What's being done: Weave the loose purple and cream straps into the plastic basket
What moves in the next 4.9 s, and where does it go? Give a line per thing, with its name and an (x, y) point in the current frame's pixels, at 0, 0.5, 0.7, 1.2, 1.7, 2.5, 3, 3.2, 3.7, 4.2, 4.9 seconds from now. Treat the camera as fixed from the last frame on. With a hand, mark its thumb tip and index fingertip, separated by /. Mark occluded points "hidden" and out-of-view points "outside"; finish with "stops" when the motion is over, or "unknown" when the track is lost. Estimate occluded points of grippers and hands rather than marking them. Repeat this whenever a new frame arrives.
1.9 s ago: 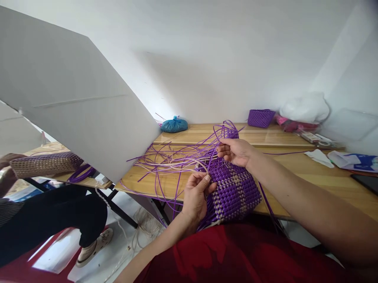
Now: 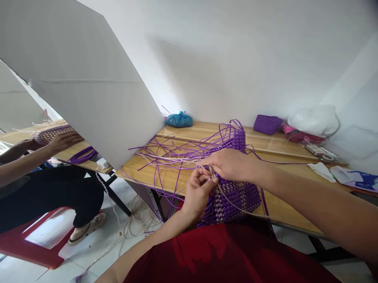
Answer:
left hand: (219, 177)/(209, 177) (217, 178)/(210, 174) (217, 177)/(209, 175) (216, 177)/(208, 173) (215, 173)/(210, 174) (216, 172)/(212, 178) (212, 173)/(211, 178) (215, 174)/(210, 178) stops
right hand: (213, 166)/(207, 173) (212, 182)/(215, 186) (207, 160)/(208, 163) (221, 173)/(224, 179) (220, 177)/(228, 183) (233, 182)/(230, 187) (211, 166)/(211, 169) (217, 147)/(216, 152) (228, 173)/(229, 176) (214, 171)/(206, 166) (216, 169)/(206, 166)

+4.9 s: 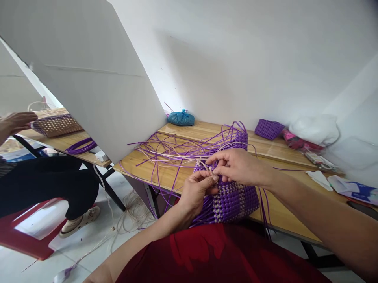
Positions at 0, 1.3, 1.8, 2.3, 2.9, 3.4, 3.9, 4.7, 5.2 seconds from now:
purple and cream woven basket with loose strap ends: (231, 189) (232, 192) (233, 189) (235, 192) (233, 187) (234, 183) (235, 182) (232, 181) (231, 187)

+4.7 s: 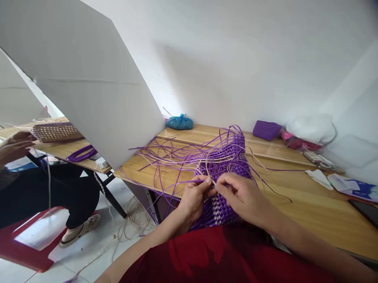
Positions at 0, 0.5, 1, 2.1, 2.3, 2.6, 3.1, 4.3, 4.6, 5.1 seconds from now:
purple and cream woven basket with loose strap ends: (229, 182) (229, 189) (229, 192) (230, 190) (230, 190) (230, 191) (227, 182) (229, 193) (227, 189) (228, 187)
left hand: (213, 179)/(210, 182) (213, 178)/(209, 180) (215, 181)/(205, 165) (210, 178)/(204, 177) (210, 177)/(206, 178) (210, 177)/(207, 182) (213, 178)/(212, 181) (214, 181)/(211, 182) (211, 179)/(204, 176) (212, 178)/(205, 177)
right hand: (218, 186)/(221, 195) (216, 142)/(218, 149) (206, 169)/(203, 172) (210, 169)/(200, 172) (220, 163)/(209, 160) (215, 169)/(205, 163) (209, 186)/(201, 171) (203, 178)/(205, 185) (207, 165)/(208, 171) (214, 173)/(219, 182)

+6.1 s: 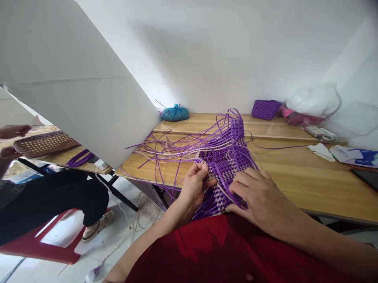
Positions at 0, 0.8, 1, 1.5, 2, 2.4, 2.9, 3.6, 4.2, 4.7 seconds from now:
right hand: (230, 199)/(236, 196) (204, 147)/(205, 151) (208, 143)/(208, 147) (210, 142)/(211, 144) (237, 100)/(224, 112) (234, 127)/(227, 130) (220, 172)/(219, 180) (210, 160)/(201, 162) (202, 162)/(204, 167) outside/(155, 23)

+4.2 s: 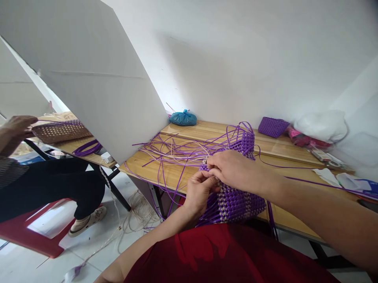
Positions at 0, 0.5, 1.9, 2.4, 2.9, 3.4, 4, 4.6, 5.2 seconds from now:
purple and cream woven basket with loose strap ends: (236, 190) (236, 187) (241, 191) (241, 190) (245, 189) (244, 190) (244, 191) (242, 191) (239, 183)
left hand: (220, 175)/(215, 178) (219, 174)/(213, 177) (216, 172)/(215, 170) (219, 172)/(219, 174) (224, 173)/(222, 175) (222, 173)/(222, 175) (219, 173)/(219, 174) (221, 173)/(215, 175) (221, 173)/(213, 175)
right hand: (211, 169)/(212, 175) (262, 9)/(204, 42) (198, 175)/(199, 174) (220, 166)/(222, 170) (232, 167)/(237, 168) (228, 166)/(229, 170) (224, 171)/(222, 173) (223, 168)/(221, 172) (229, 180)/(229, 183)

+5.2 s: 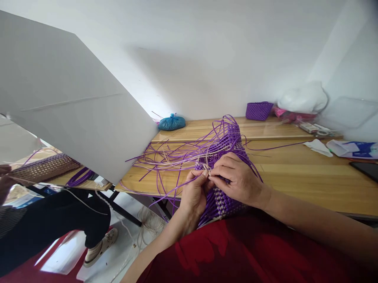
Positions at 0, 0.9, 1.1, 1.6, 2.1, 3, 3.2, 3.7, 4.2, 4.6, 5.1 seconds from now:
purple and cream woven basket with loose strap ends: (227, 178) (227, 175) (231, 175) (229, 183) (228, 183) (228, 180) (230, 179) (227, 171) (224, 173) (218, 180) (217, 181)
left hand: (209, 171)/(202, 174) (211, 173)/(207, 175) (210, 175)/(207, 178) (207, 173)/(206, 178) (206, 172)/(205, 175) (203, 175)/(206, 185) (216, 182)/(214, 181) (215, 179)/(215, 175) (213, 179)/(211, 174) (205, 181)/(196, 180) (206, 170)/(197, 175)
right hand: (217, 177)/(217, 180) (214, 184)/(219, 190) (214, 188)/(221, 194) (202, 135)/(206, 140) (192, 144)/(194, 150) (254, 187)/(251, 169) (253, 177)/(243, 165) (217, 85)/(219, 100) unknown

